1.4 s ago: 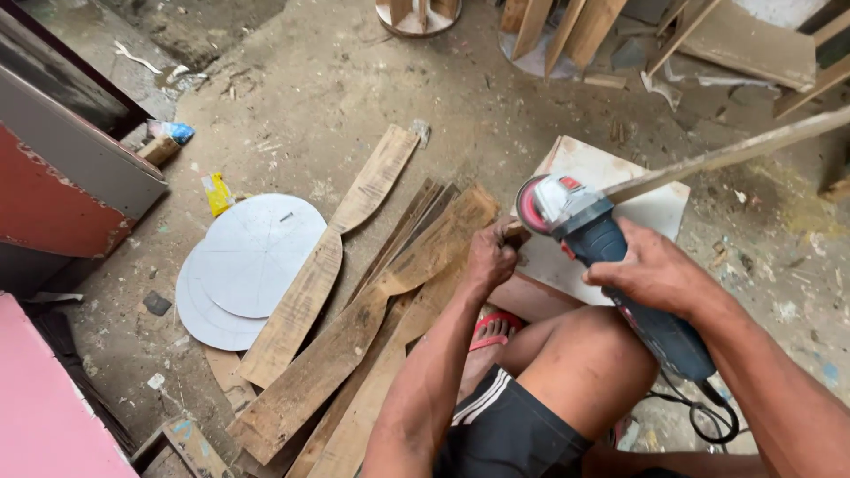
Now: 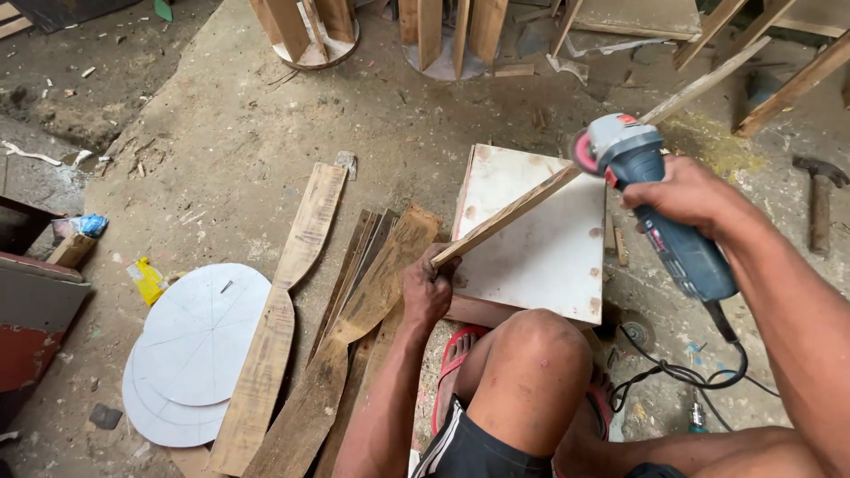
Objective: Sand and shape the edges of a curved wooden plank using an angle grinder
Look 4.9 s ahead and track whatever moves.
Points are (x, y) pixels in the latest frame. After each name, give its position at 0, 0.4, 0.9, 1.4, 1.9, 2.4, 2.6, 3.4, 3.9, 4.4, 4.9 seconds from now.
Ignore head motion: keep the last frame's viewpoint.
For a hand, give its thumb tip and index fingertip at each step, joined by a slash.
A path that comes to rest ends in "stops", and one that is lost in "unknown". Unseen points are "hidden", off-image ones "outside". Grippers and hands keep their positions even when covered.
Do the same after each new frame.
blue angle grinder: (653, 202) (573, 239) (655, 201) (652, 185) (668, 178) (537, 260) (548, 263) (701, 244) (753, 263) (616, 259) (582, 259)
curved light wooden plank: (584, 165) (592, 153) (596, 151) (598, 145) (600, 144) (578, 160) (587, 160) (477, 225) (467, 214) (498, 210) (498, 225)
left hand: (461, 260)/(461, 258) (460, 256)/(462, 252) (461, 257)/(463, 250) (459, 253)/(461, 247) (457, 256)/(458, 250) (458, 255)/(463, 254) (453, 268)/(462, 261) (324, 376)/(318, 340) (439, 280)/(431, 267) (460, 247)/(454, 238) (465, 255)/(460, 252)
right hand: (626, 207)/(643, 192) (547, 265)/(557, 236) (624, 211)/(634, 194) (629, 189)/(636, 176) (636, 179)/(651, 171) (521, 294)/(519, 257) (524, 295)/(524, 258) (676, 241)/(680, 230) (739, 253)/(732, 239) (586, 275)/(603, 245) (545, 266)/(574, 245)

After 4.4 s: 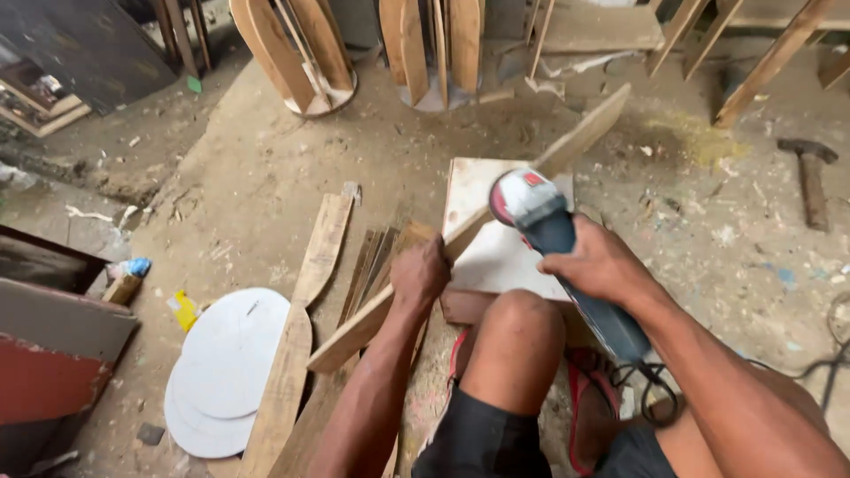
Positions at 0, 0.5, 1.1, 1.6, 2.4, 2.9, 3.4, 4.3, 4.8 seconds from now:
blue angle grinder: (564, 255) (536, 258) (637, 169) (550, 245) (663, 146) (705, 113) (680, 131) (653, 173) (601, 192)
curved light wooden plank: (471, 228) (473, 241) (471, 252) (473, 247) (479, 246) (489, 235) (484, 243) (463, 254) (461, 251)
left hand: (442, 265)/(436, 258) (447, 271)/(443, 270) (438, 276)/(439, 278) (444, 276)/(442, 279) (441, 279)/(438, 285) (439, 279)/(437, 284) (440, 277)/(439, 284) (434, 272)/(433, 279) (434, 270)/(433, 277)
right hand: (537, 271)/(555, 245) (502, 268)/(532, 248) (613, 166)/(621, 167) (519, 261)/(544, 236) (642, 145)/(654, 138) (680, 107)/(692, 105) (656, 132)/(670, 123) (633, 168)/(635, 168) (579, 193)/(582, 184)

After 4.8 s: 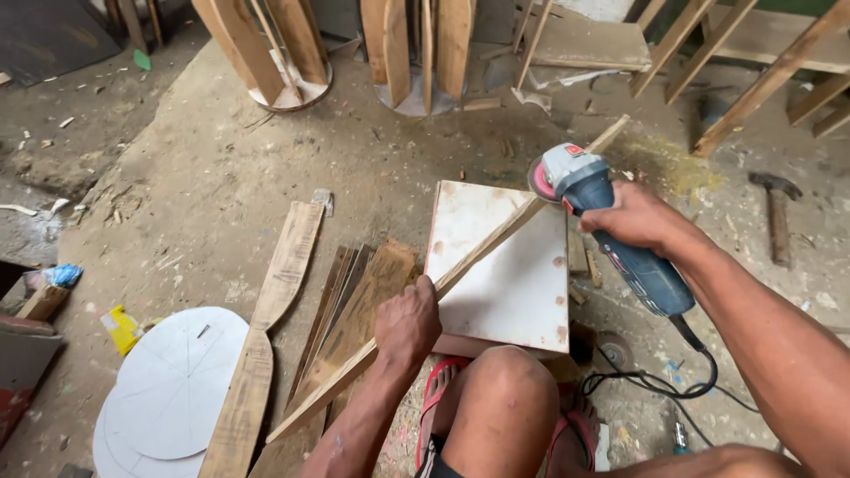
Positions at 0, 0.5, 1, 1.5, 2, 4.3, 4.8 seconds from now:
blue angle grinder: (611, 228) (627, 217) (578, 262) (546, 295) (593, 265) hidden hidden
curved light wooden plank: (452, 276) (453, 278) (455, 275) (454, 276) (460, 271) (335, 356) (330, 375)
left hand: (421, 296)/(419, 303) (422, 300)/(421, 304) (424, 310)/(426, 303) (424, 309)/(424, 305) (426, 307)/(424, 304) (320, 400)/(324, 408) (327, 416)/(325, 427)
right hand: (587, 228)/(590, 216) (605, 211)/(611, 212) (536, 268)/(559, 246) (516, 311)/(531, 282) (554, 274)/(572, 253) unknown

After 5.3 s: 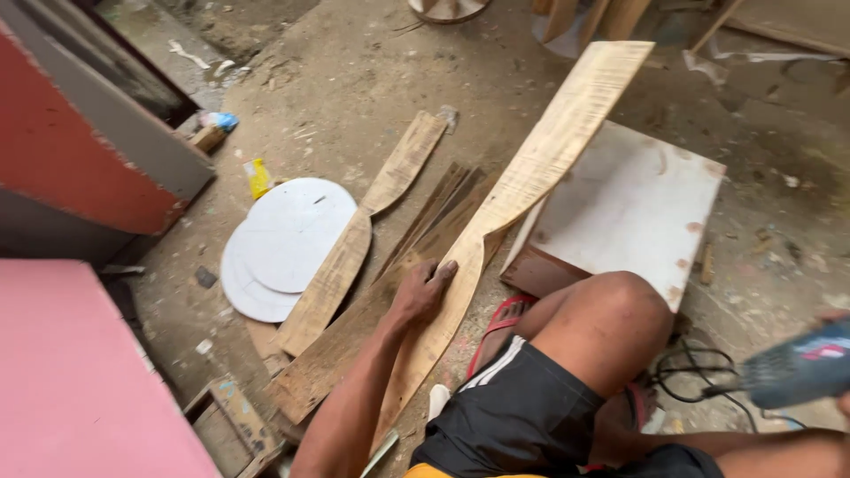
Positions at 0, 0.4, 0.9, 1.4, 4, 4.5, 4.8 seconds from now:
blue angle grinder: hidden (689, 282) (653, 274) (648, 271) hidden hidden hidden
curved light wooden plank: (474, 231) (568, 241) (574, 240) (572, 237) (369, 216) (362, 209) (362, 209)
curved dark-stained wooden plank: (392, 285) (392, 285) (392, 285) (392, 285) (392, 285) (402, 262) (389, 240)
left hand: (452, 266)/(440, 287) (538, 260)/(520, 291) (536, 254)/(516, 290) (534, 253)/(521, 287) (338, 321)/(311, 295) (370, 349)/(355, 293) (376, 328)/(344, 282)

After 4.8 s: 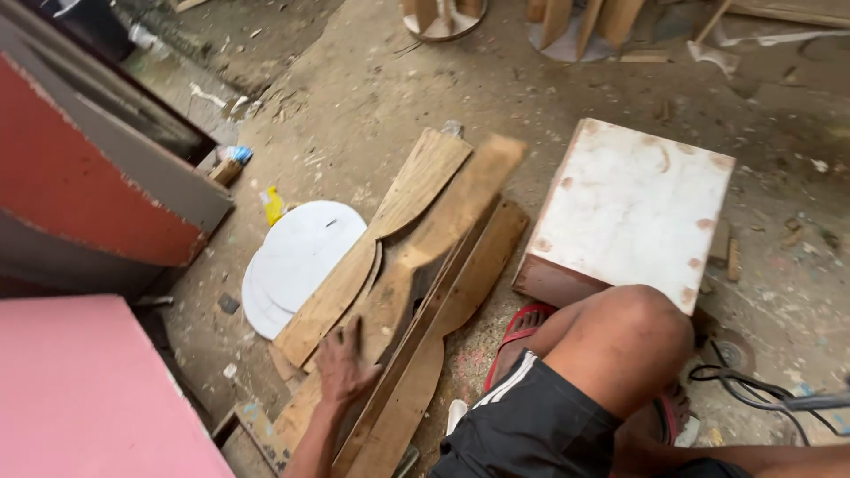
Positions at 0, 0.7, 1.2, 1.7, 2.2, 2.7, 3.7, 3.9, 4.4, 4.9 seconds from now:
blue angle grinder: hidden outside (722, 269) (737, 255) (844, 258) outside outside outside (757, 250) (842, 257)
curved dark-stained wooden plank: (402, 266) (719, 205) (683, 215) (689, 199) (701, 191) (730, 187) (728, 186) (726, 186) (711, 189) (708, 189)
left hand: (392, 359)/(359, 313) (580, 268)/(592, 192) (631, 231)/(604, 185) (633, 226)/(603, 182) (635, 233)/(600, 187) (636, 232)/(599, 186) (643, 234)/(604, 188) (644, 234)/(607, 188) (636, 227)/(602, 181) (630, 221)/(600, 181)

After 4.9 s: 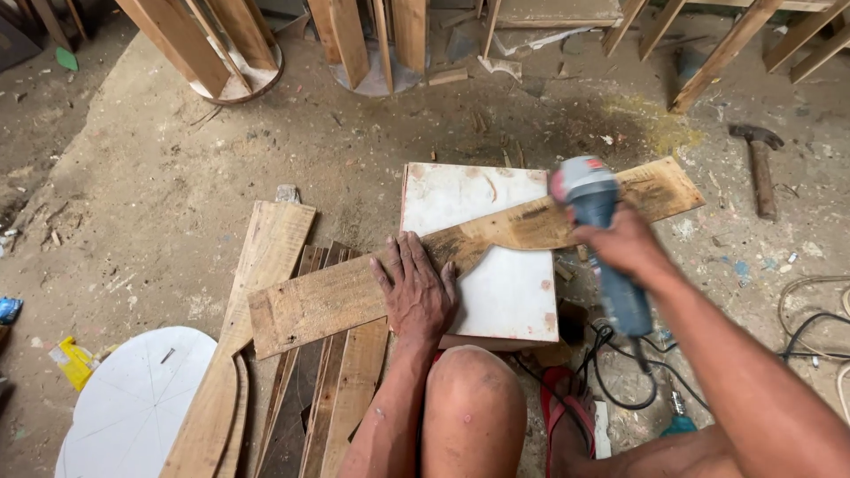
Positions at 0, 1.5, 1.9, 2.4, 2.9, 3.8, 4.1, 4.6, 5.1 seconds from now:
blue angle grinder: (604, 242) (694, 225) (675, 234) (559, 268) (674, 217) (671, 214) (604, 245) (589, 274) (701, 237)
right hand: (558, 239)/(588, 229) (671, 215)/(679, 218) (642, 226)/(654, 220) (523, 267)/(550, 247) (649, 208)/(662, 208) (650, 204)/(658, 208) (567, 242)/(588, 231) (548, 274)/(575, 260) (678, 225)/(689, 232)

